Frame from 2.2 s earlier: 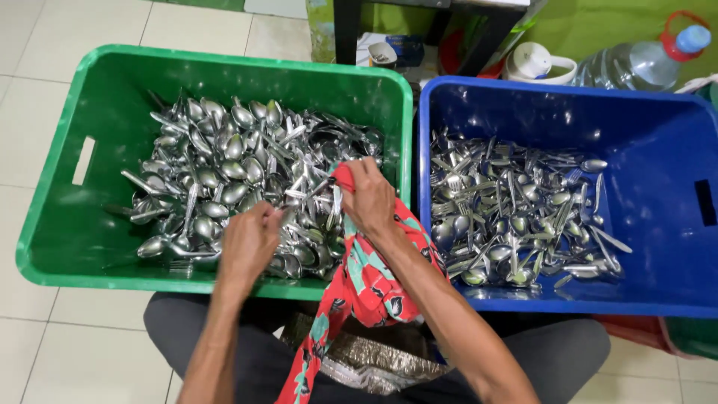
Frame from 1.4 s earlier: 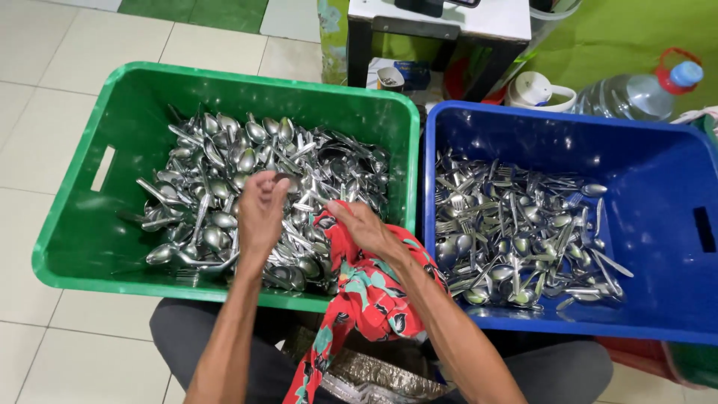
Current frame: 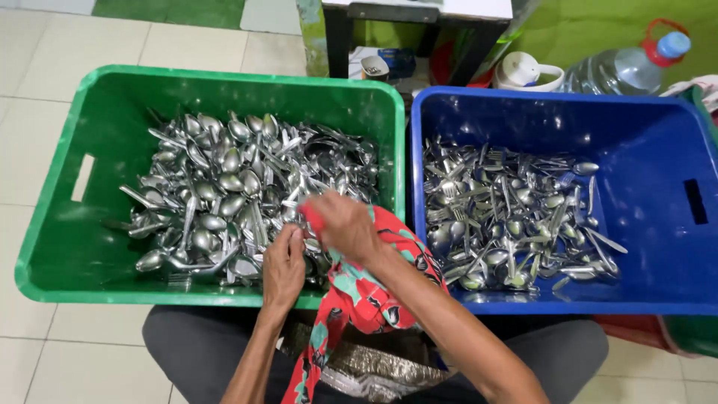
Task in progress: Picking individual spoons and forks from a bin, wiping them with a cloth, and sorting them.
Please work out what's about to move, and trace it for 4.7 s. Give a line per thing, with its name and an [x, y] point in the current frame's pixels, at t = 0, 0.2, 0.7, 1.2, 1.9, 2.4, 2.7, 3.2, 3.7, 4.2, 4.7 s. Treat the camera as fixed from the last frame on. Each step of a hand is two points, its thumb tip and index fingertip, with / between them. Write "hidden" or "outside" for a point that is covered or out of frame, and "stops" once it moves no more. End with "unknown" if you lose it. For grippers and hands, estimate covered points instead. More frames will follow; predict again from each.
steel spoon: [301, 219] [297, 213] [329, 230] [309, 211] hidden hidden hidden hidden hidden hidden hidden
steel spoon: hidden hidden hidden hidden hidden hidden [233, 220] [281, 203] [308, 220] [313, 210] [305, 220]
left hand: [296, 234]/[306, 242] [293, 231]/[304, 227] [316, 197]/[320, 194] [289, 204]/[304, 211] [261, 134]/[263, 125] [263, 231]/[242, 229] [246, 228]/[239, 237] [268, 237]/[283, 244] [300, 235]/[312, 253] stops
right hand: [310, 217]/[305, 205] [337, 181]/[343, 184] [310, 216]/[324, 227] [319, 234]/[319, 230] [320, 245]/[329, 245] [319, 239]/[326, 236] [321, 236]/[327, 234] [332, 190]/[327, 179] [321, 212]/[318, 209] [341, 180]/[344, 170] [321, 212]/[307, 211]

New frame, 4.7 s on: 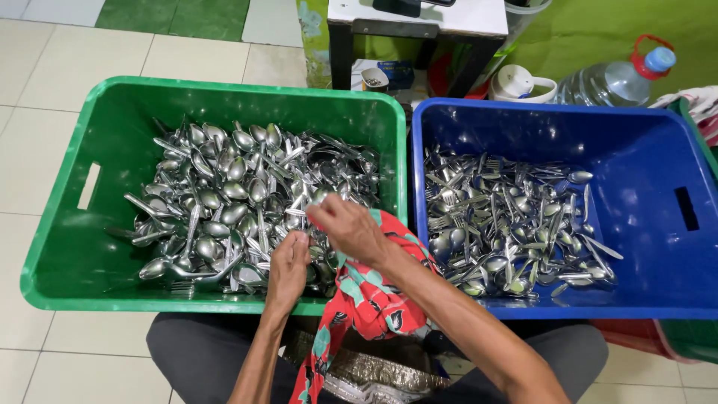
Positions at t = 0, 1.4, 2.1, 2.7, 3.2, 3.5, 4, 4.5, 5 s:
red floral cloth: [370, 290] [362, 283] [371, 287] [362, 287] [356, 282] [361, 284] [359, 294] stops
steel spoon: [307, 222] [325, 211] [316, 217] [293, 195] [324, 195] [341, 196] [315, 199] [293, 206] [243, 187]
left hand: [303, 239]/[314, 249] [300, 243]/[316, 244] [291, 237]/[311, 241] [266, 235]/[287, 238] [316, 235]/[327, 252] [337, 237]/[340, 265] [320, 205]/[332, 212] [265, 179]/[293, 178] [243, 196]/[258, 199]
right hand: [323, 215]/[309, 214] [358, 173]/[363, 164] [316, 211]/[306, 205] [349, 191]/[351, 207] [346, 200]/[342, 194] [339, 193]/[334, 201] [327, 205]/[320, 216] [314, 222]/[315, 238] [337, 208]/[330, 215]

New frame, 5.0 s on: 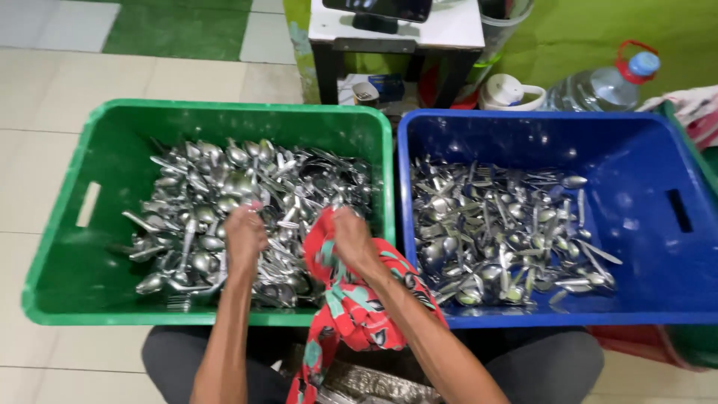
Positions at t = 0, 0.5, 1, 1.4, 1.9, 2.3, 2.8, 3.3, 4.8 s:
red floral cloth: [353, 301] [360, 296] [362, 302] [357, 304] [363, 313] [361, 306] [358, 302] [356, 304] [352, 292]
steel spoon: [245, 199] [312, 230] [303, 233] [318, 220] [307, 230] [281, 219] [259, 207] [312, 237] hidden
left hand: [244, 207]/[259, 209] [302, 244]/[314, 257] [302, 247]/[314, 248] [316, 241]/[329, 248] [291, 214]/[305, 202] [258, 202]/[265, 193] [265, 225]/[271, 213] [305, 251]/[320, 246] [260, 241]/[249, 246]
right hand: [336, 216]/[330, 223] [317, 202]/[315, 205] [306, 218]/[313, 222] [307, 222]/[311, 224] [298, 246]/[318, 266] [302, 248]/[303, 246] [333, 212]/[330, 225] [317, 214]/[316, 202] [322, 205]/[322, 215]

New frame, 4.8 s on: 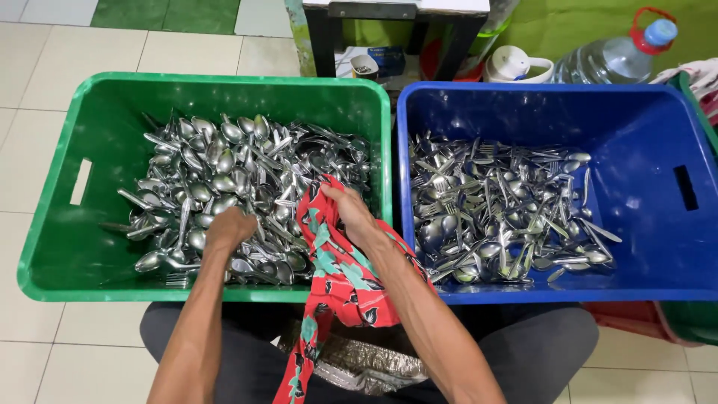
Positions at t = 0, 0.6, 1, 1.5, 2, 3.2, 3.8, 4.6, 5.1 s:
red floral cloth: [346, 275] [350, 282] [352, 283] [350, 282] [355, 282] [349, 282] [344, 286] [354, 296] [352, 288]
steel spoon: hidden [285, 206] [292, 218] [299, 210] [290, 227] [315, 189] [293, 204] [271, 195] [267, 190]
left hand: [254, 225]/[243, 230] [275, 231]/[291, 242] [286, 232]/[297, 247] [280, 234]/[299, 248] [279, 234]/[292, 247] [323, 226]/[302, 225] [285, 171]/[299, 192] [242, 173]/[253, 188] [266, 198]/[280, 195]
right hand: [314, 187]/[315, 198] [309, 192]/[300, 184] [305, 208]/[298, 206] [322, 191]/[318, 180] [298, 212]/[285, 211] [322, 186]/[314, 193] [288, 206]/[300, 226] [296, 244]/[301, 243] [324, 197]/[311, 210]

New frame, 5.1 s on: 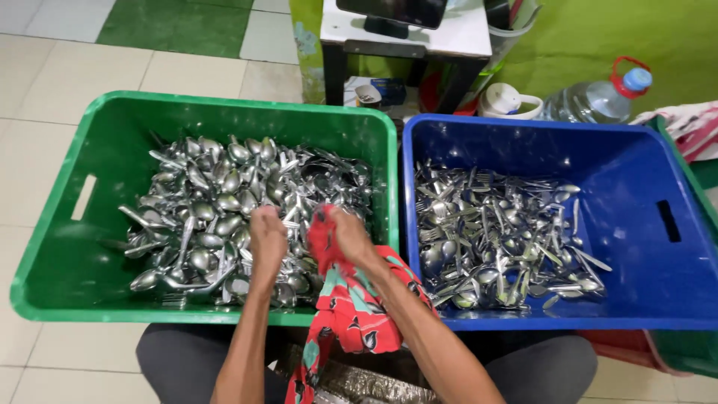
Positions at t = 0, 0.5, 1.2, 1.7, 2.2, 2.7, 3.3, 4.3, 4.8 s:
steel spoon: [269, 205] [302, 230] [316, 231] [329, 268] [285, 232] [269, 236] [277, 219] [278, 220] [297, 228]
left hand: [268, 213]/[281, 211] [296, 242]/[309, 256] [312, 207]/[321, 206] [312, 212]/[320, 210] [260, 204]/[274, 193] [228, 190]/[256, 187] [252, 195]/[275, 209] [265, 206]/[278, 201] [299, 241]/[303, 221]
right hand: [328, 214]/[314, 226] [312, 213]/[313, 214] [312, 210]/[312, 234] [319, 206]/[329, 204] [294, 247]/[282, 227] [324, 215]/[323, 227] [306, 221]/[304, 227] [297, 238]/[308, 253] [334, 200]/[327, 187]

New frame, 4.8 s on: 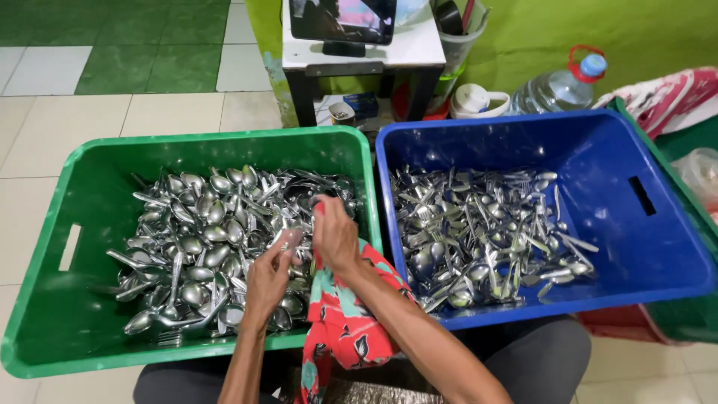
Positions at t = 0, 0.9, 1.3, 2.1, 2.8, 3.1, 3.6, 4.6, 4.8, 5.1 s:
red floral cloth: [346, 316] [350, 333] [348, 324] [339, 302] [344, 312] [347, 313] [340, 298] [344, 311] [345, 310] [343, 302]
steel spoon: hidden hidden hidden [258, 213] [289, 245] [291, 248] [290, 235] [290, 243] [287, 243] [283, 233]
left hand: [289, 257]/[292, 237] [372, 236]/[376, 224] [245, 199]/[246, 208] [255, 236]/[265, 237] [283, 251]/[291, 262] [285, 253]/[294, 264] [278, 260]/[297, 264] [287, 258]/[294, 261] [284, 254]/[291, 258] [283, 254]/[291, 249]
right hand: [320, 213]/[313, 202] [311, 265]/[315, 250] [308, 264]/[312, 250] [319, 207]/[316, 198] [297, 237]/[296, 234] [300, 236]/[297, 235] [334, 197]/[331, 191] [299, 223]/[291, 220] [291, 234]/[282, 232] [320, 210]/[318, 222]

